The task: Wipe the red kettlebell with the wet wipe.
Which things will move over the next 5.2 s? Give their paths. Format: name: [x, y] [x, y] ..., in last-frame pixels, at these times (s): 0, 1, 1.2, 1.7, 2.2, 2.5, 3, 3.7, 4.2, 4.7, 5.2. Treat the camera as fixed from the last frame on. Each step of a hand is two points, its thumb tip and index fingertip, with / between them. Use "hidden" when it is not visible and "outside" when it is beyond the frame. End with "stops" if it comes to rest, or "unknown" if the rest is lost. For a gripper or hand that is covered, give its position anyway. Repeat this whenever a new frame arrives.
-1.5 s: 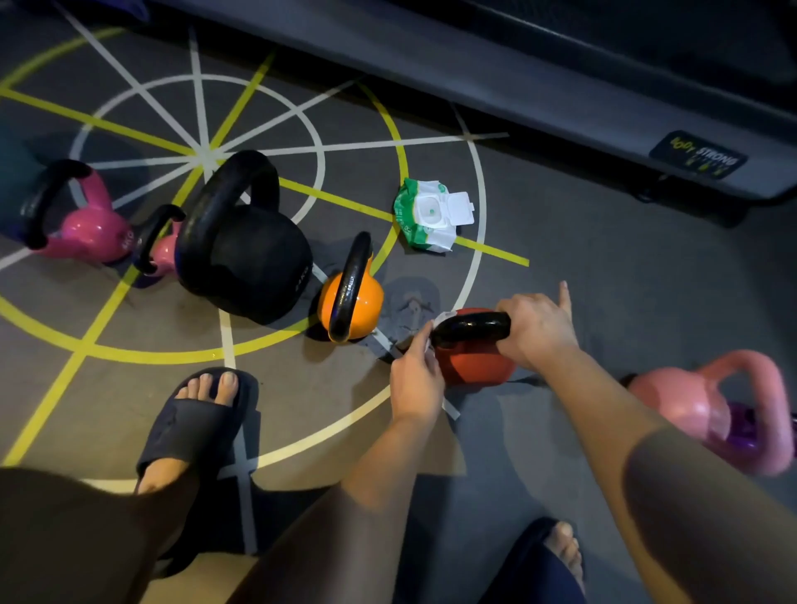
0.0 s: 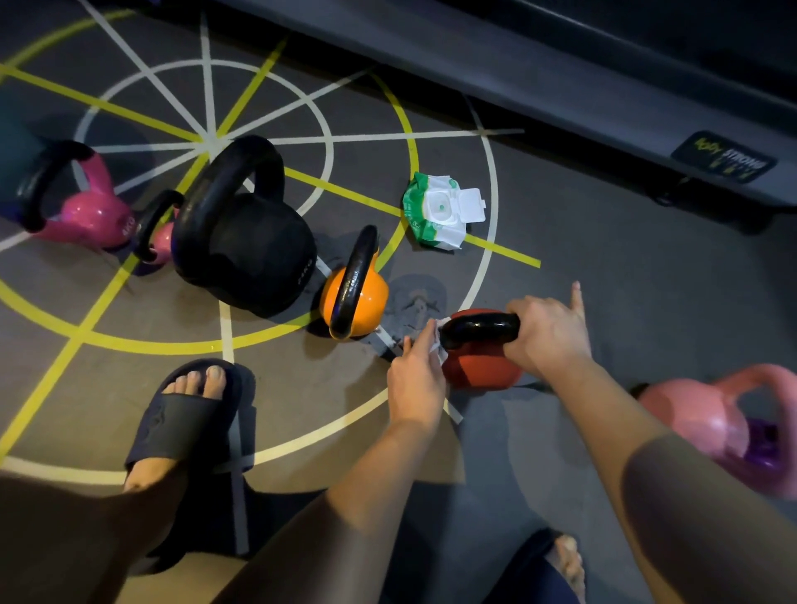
red kettlebell with black handle: [481, 350] [491, 352] [484, 349] [497, 354] [498, 363] [498, 363] [498, 363] [515, 356] stops
white wet wipe: [438, 341] [461, 311] [445, 330] [458, 317] [500, 354] [527, 340] [518, 372] [524, 352] [530, 355] [525, 345] [543, 346]
left hand: [430, 351]/[430, 319] [452, 329]/[458, 295] [429, 339]/[428, 313] [473, 354]/[480, 317] [488, 332]/[504, 301] [534, 319]/[543, 283] [517, 299]/[514, 294] [520, 300]/[514, 296] [516, 301]/[515, 292] [516, 300]/[514, 301] [516, 301]/[514, 304]
right hand: [519, 337]/[513, 332] [520, 335]/[512, 330] [515, 334]/[511, 327] [519, 333]/[516, 333] [504, 362]/[517, 264] [544, 379]/[538, 312] [518, 381]/[514, 386] [539, 358]/[547, 368] [554, 354]/[548, 375] [534, 352]/[523, 354] [587, 379]/[538, 349]

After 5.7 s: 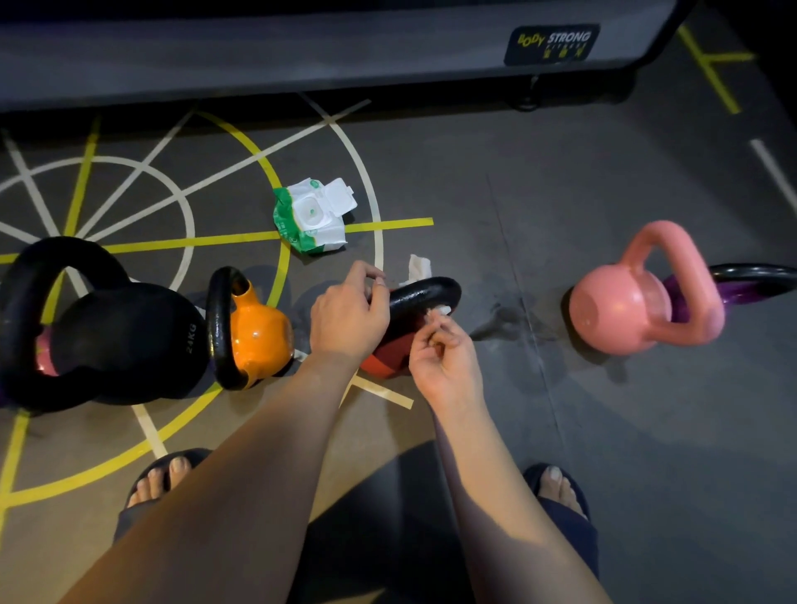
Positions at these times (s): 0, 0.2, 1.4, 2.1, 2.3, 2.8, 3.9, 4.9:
red kettlebell with black handle: [401, 329] [401, 329] [400, 328] [401, 330] [400, 331] [398, 331] [385, 340] [388, 339]
left hand: [378, 276]/[380, 274] [378, 276]/[379, 273] [380, 279]/[385, 288] [381, 281]/[387, 294] [381, 280]/[388, 293] [377, 285]/[384, 309] [353, 311]/[354, 295] [357, 327]/[349, 313]
right hand: [431, 313]/[437, 310] [426, 318]/[429, 307] [428, 320]/[424, 315] [437, 326]/[454, 324] [435, 314]/[454, 321] [427, 321]/[436, 318] [409, 328]/[418, 324] [423, 327]/[428, 330]

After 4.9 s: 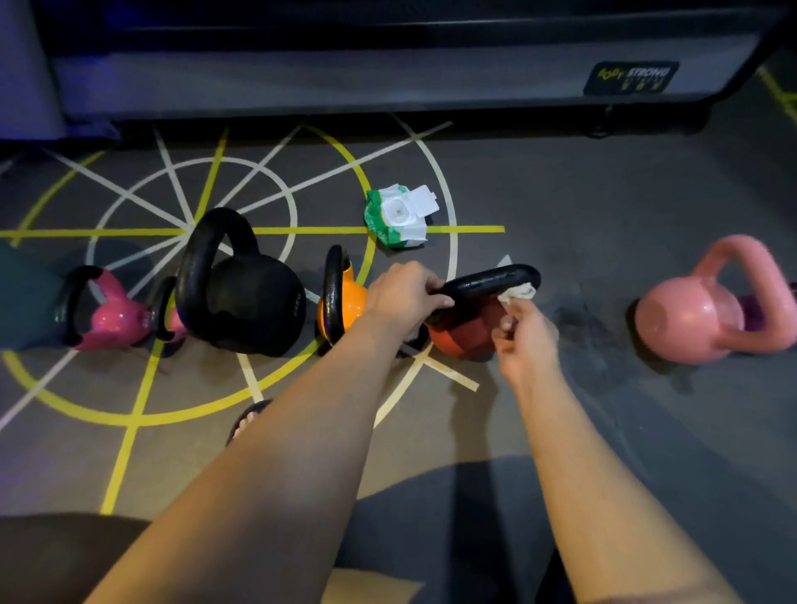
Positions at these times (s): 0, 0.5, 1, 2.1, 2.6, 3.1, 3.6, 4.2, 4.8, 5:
white wet wipe: [516, 291] [477, 303] [473, 304] [461, 312] [444, 326] [460, 308] [447, 318] [462, 309] [445, 323] [451, 315]
right hand: [506, 307]/[514, 307] [472, 316]/[463, 309] [467, 314]/[461, 304] [456, 321]/[450, 317] [452, 332]/[442, 328] [453, 314]/[455, 306] [454, 326]/[449, 331] [453, 316]/[463, 299] [454, 321]/[441, 318] [453, 318]/[449, 306]

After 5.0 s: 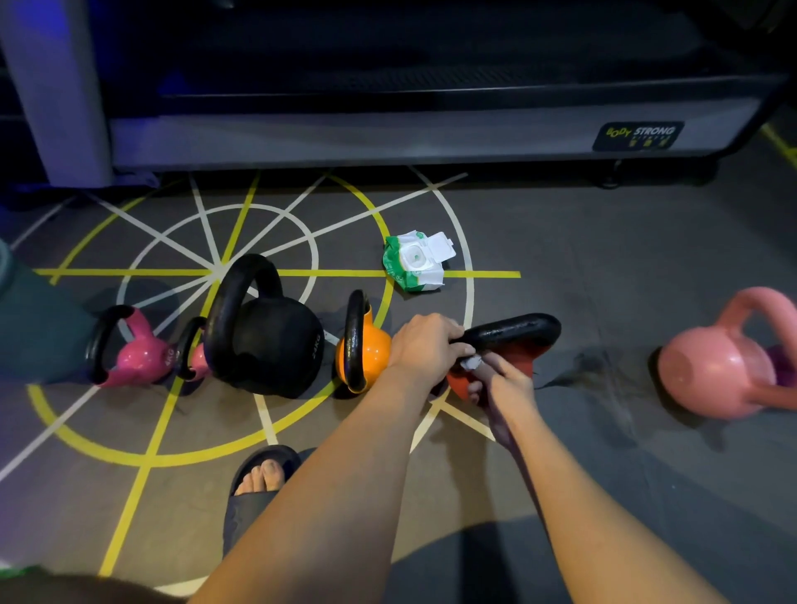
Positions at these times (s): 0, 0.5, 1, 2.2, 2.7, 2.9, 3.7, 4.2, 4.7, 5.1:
white wet wipe: [471, 362] [466, 367] [465, 369] [477, 369] [585, 335] [590, 330] [584, 279] [576, 279] [598, 268] [579, 287]
left hand: [470, 344]/[465, 338] [470, 343]/[464, 335] [469, 344]/[459, 327] [468, 343]/[458, 324] [562, 351]/[569, 323] [565, 336]/[561, 333] [539, 258]/[546, 257] [564, 263]/[559, 271] [582, 234]/[581, 242] [554, 254]/[546, 262]
right hand: [473, 365]/[469, 353] [482, 366]/[469, 358] [477, 371]/[466, 360] [482, 370]/[477, 360] [605, 337]/[590, 335] [618, 333]/[606, 330] [593, 299]/[614, 302] [596, 300]/[595, 291] [615, 301]/[630, 299] [573, 303]/[582, 294]

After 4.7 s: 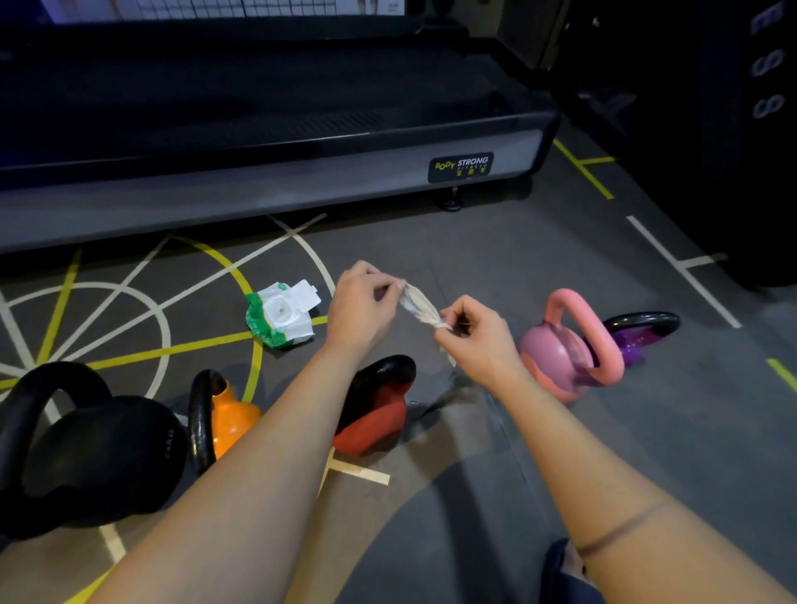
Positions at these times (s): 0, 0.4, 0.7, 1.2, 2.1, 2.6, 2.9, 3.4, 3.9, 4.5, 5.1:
red kettlebell with black handle: [372, 408] [372, 408] [372, 408] [372, 408] [366, 411] [367, 407] [369, 407] [371, 408] [369, 407] [364, 410] [355, 415]
white wet wipe: [422, 308] [411, 327] [408, 332] [396, 350] [399, 381] [389, 354] [382, 352] [377, 358] [383, 359] [366, 364] hidden
left hand: [402, 279]/[404, 285] [386, 300]/[381, 308] [390, 297]/[390, 303] [357, 344]/[370, 345] [401, 364]/[382, 361] [334, 358]/[343, 356] [333, 357]/[335, 345] [335, 369]/[341, 354] [328, 369]/[338, 354] [323, 370]/[325, 342] [294, 416]/[290, 392]
right hand: [443, 335]/[451, 333] [404, 348]/[415, 334] [416, 340]/[421, 342] [425, 364]/[425, 361] [399, 388]/[404, 353] [387, 373]/[386, 356] [378, 376]/[384, 365] [395, 397]/[382, 356] [378, 381]/[383, 369] [381, 365]/[377, 365] [366, 385]/[358, 384]

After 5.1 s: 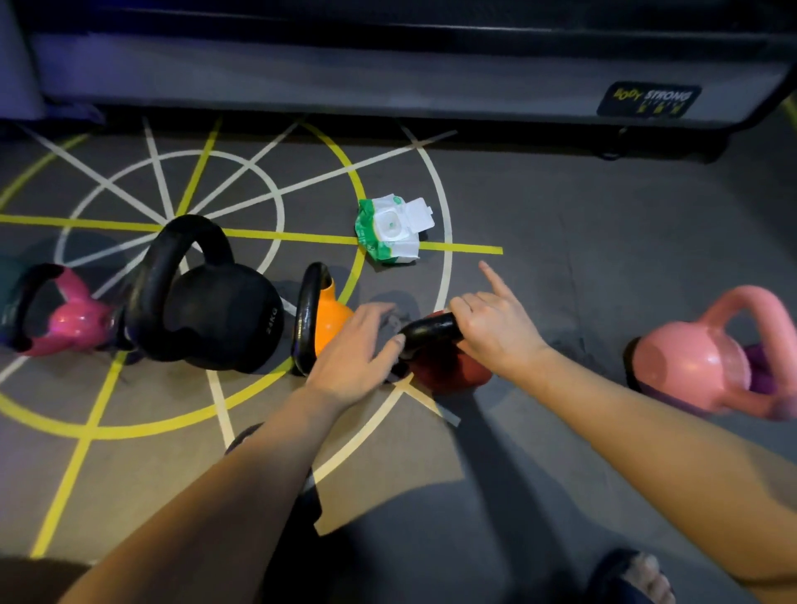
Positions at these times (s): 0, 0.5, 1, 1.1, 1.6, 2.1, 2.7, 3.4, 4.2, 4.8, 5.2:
red kettlebell with black handle: [446, 352] [442, 355] [456, 350] [454, 350] [450, 350] [451, 351] [468, 348] [460, 348] [461, 351] [406, 340] [392, 318]
white wet wipe: hidden hidden [476, 322] [474, 321] [415, 309] [446, 321] [441, 330] [407, 371] hidden hidden hidden
left hand: [399, 334]/[396, 309] [408, 357]/[408, 322] [423, 337]/[425, 306] [423, 339]/[423, 307] [418, 344]/[399, 302] [422, 338]/[410, 288] [458, 342]/[439, 311] [410, 375]/[405, 377] [430, 349]/[417, 327] [404, 287]/[434, 267] [398, 259]/[431, 239]
right hand: [474, 326]/[468, 323] [445, 338]/[437, 324] [485, 335]/[479, 316] [480, 335]/[486, 317] [442, 325]/[436, 316] [467, 358]/[446, 296] [499, 333]/[504, 315] [498, 334]/[498, 314] [456, 350]/[468, 349] [403, 315]/[405, 328] [395, 283]/[402, 294]

